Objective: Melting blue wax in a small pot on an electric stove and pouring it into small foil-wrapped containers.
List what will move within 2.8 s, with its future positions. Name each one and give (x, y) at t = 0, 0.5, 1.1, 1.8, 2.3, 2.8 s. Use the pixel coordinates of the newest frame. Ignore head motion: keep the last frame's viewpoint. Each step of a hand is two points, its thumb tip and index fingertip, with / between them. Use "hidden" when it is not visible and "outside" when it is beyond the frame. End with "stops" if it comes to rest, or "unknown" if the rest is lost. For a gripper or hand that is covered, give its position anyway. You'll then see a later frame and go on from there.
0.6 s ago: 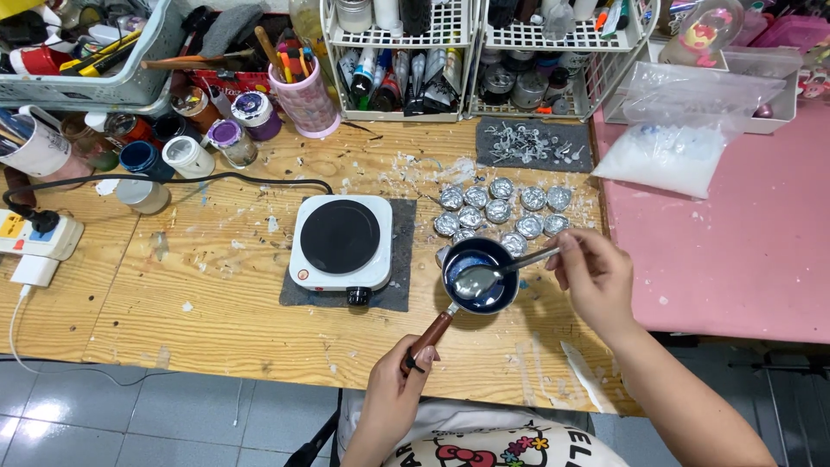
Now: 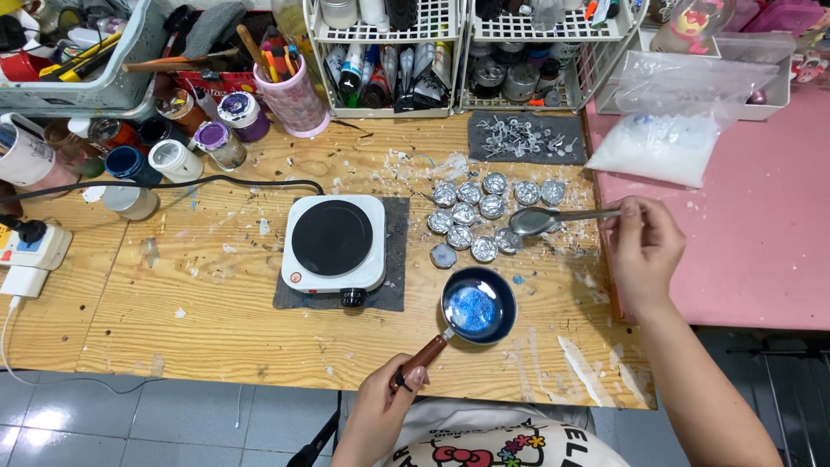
metal spoon: (568, 217) (544, 229) (535, 267) (519, 286) (549, 225) (538, 226)
right hand: (629, 203)/(619, 204) (599, 227)/(591, 228) (617, 261)/(603, 261) (580, 256)/(565, 261) (617, 202)/(604, 206) (598, 210)/(588, 212)

